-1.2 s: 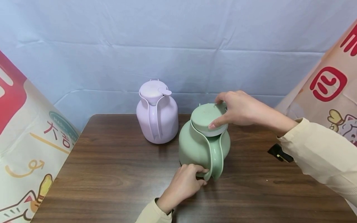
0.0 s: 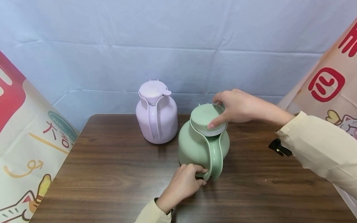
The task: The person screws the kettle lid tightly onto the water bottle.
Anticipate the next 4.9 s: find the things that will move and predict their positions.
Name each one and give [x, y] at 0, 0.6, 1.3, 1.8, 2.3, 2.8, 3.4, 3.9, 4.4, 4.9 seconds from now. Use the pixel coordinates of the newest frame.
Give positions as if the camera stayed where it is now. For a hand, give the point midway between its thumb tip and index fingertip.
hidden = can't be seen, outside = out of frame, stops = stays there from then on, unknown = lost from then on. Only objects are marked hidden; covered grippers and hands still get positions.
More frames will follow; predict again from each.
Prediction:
right hand: [214, 115] [220, 116] [224, 117] [232, 117] [236, 116] [236, 119] [240, 116] [240, 117] [242, 120] [237, 124]

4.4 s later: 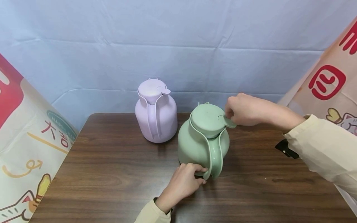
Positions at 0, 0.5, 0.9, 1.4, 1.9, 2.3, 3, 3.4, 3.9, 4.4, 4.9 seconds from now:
right hand: [241, 120] [237, 123] [231, 121] [224, 116] [228, 120] [229, 117] [227, 117] [227, 115] [225, 115] [228, 116] [224, 114]

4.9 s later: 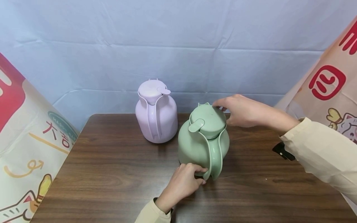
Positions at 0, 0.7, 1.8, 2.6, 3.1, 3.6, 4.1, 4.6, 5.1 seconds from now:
right hand: [223, 114] [224, 114] [223, 113] [224, 114] [228, 115] [223, 115] [227, 116] [228, 116] [231, 115]

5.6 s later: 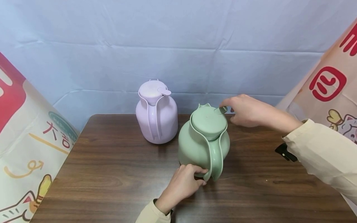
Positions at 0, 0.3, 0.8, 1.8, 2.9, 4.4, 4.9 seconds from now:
right hand: [230, 112] [230, 115] [233, 119] [234, 123] [233, 126] [227, 130] [225, 131]

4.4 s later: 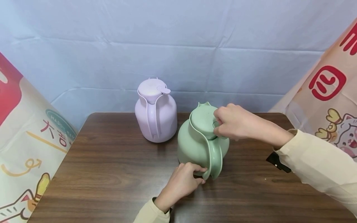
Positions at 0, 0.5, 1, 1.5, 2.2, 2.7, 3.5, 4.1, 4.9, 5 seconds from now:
right hand: [226, 130] [225, 131] [224, 131] [224, 132] [225, 134] [237, 132] [235, 147] [229, 159] [224, 163] [223, 163]

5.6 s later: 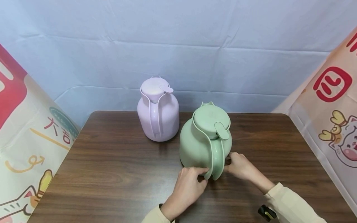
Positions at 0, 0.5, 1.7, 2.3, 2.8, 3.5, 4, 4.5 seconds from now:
green kettle lid: [211, 119] [211, 119] [212, 118] [212, 118] [211, 115] [209, 107] [208, 102] [207, 98]
green thermos kettle: [205, 145] [205, 145] [205, 145] [205, 144] [205, 141] [204, 133] [203, 128] [202, 123]
left hand: [211, 174] [211, 175] [212, 176] [211, 174] [210, 171] [209, 161] [208, 155] [209, 149]
right hand: [224, 164] [224, 164] [224, 164] [224, 164] [223, 162] [218, 154] [217, 149] [217, 143]

